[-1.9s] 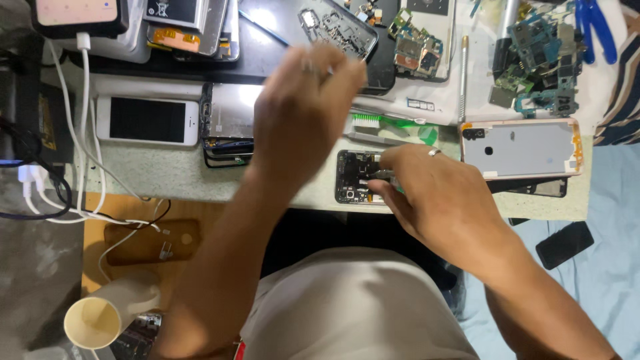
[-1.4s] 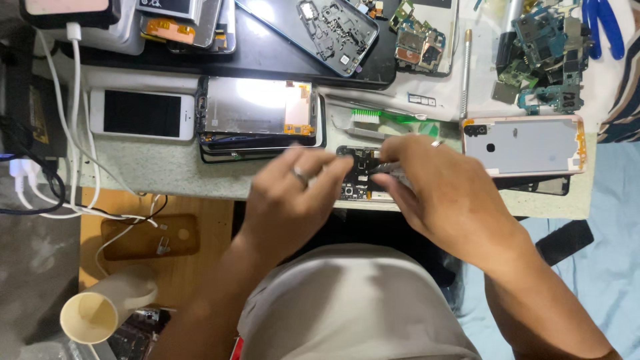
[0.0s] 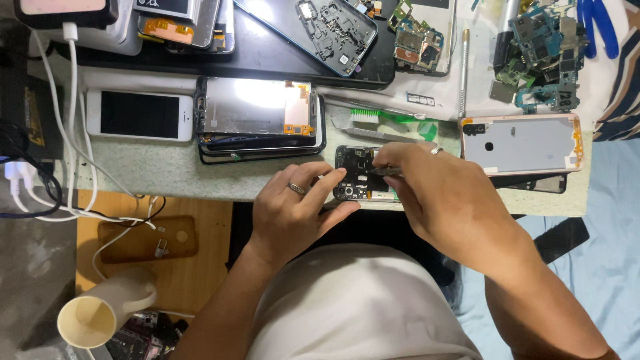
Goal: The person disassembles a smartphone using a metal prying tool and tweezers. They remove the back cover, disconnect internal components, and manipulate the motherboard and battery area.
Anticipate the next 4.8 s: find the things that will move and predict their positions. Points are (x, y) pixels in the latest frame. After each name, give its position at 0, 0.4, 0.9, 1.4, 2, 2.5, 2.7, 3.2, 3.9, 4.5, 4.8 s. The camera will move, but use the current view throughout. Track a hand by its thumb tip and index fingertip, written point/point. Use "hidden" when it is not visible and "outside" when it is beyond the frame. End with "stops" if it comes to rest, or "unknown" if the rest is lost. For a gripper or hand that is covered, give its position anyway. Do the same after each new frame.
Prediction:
metal tweezers: (388, 171) (398, 177) (404, 193) (400, 197) hidden hidden hidden (392, 197) (388, 194) (390, 196) (400, 197)
left hand: (353, 205)/(338, 171) (355, 190)/(346, 168) (352, 178)/(349, 175) (352, 178)/(349, 174) (352, 180)/(349, 175) (356, 58)/(341, 55) (344, 69)/(333, 47) (357, 202)/(339, 166) (358, 198)/(338, 161) (358, 198)/(338, 162) (358, 203)/(344, 169)
right hand: (386, 181)/(388, 158) (388, 186)/(398, 161) (393, 203)/(405, 180) (388, 207)/(403, 185) (382, 215)/(390, 194) (383, 213)/(394, 193) (384, 212)/(396, 191) (383, 211)/(391, 185) (379, 209)/(387, 185) (382, 210)/(394, 181) (389, 205)/(401, 183)

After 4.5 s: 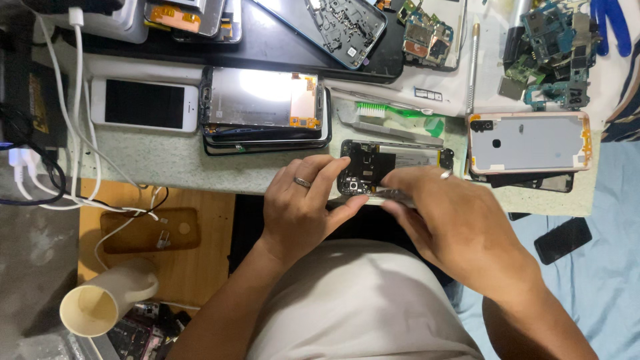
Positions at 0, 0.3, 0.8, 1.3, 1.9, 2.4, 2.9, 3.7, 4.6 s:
metal tweezers: (396, 194) (406, 194) (410, 187) (415, 184) (416, 163) (386, 159) (384, 179) (375, 180) hidden
left hand: (363, 196)/(343, 159) (363, 200)/(349, 166) (353, 185)/(348, 181) (341, 25)/(323, 27) (353, 196)/(345, 180) (344, 205)/(342, 196) (345, 204)/(343, 194) (343, 202)/(333, 200) (343, 200)/(334, 198)
right hand: (387, 208)/(401, 178) (395, 203)/(408, 180) (400, 192)/(425, 177) (405, 187)/(428, 173) (408, 166)/(430, 151) (376, 165)/(390, 149) (376, 185)/(391, 169) (369, 187)/(377, 171) (350, 177)/(358, 158)

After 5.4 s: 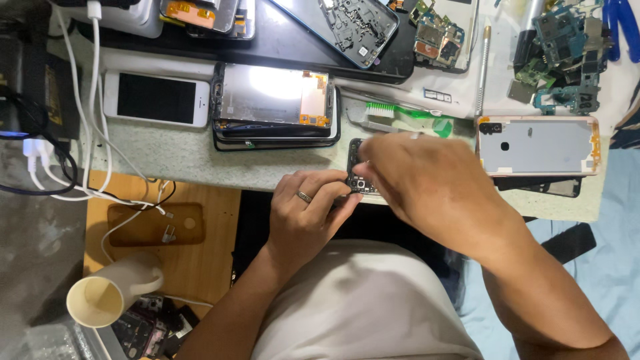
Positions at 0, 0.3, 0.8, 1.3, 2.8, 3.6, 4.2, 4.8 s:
metal tweezers: hidden hidden hidden hidden (414, 177) (416, 188) (384, 193) hidden
left hand: (355, 194)/(344, 193) (355, 194)/(345, 192) (355, 195)/(346, 192) (353, 194)/(344, 191) (354, 151)/(349, 157) (350, 185)/(356, 160) (356, 193)/(347, 153) (357, 193)/(347, 151)
right hand: (366, 176)/(368, 160) (370, 181)/(367, 164) (374, 181)/(370, 162) (365, 179)/(371, 156) (405, 185)/(429, 167) (404, 191)/(427, 175) (374, 202)/(387, 182) (354, 204)/(365, 188)

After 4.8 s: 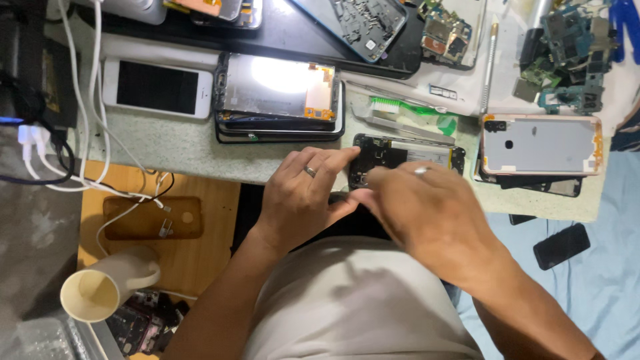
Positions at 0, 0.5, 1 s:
left hand: (359, 190)/(352, 148) (357, 194)/(354, 151) (356, 198)/(347, 181)
right hand: (358, 202)/(370, 185) (376, 215)/(364, 186) (370, 221)/(356, 189)

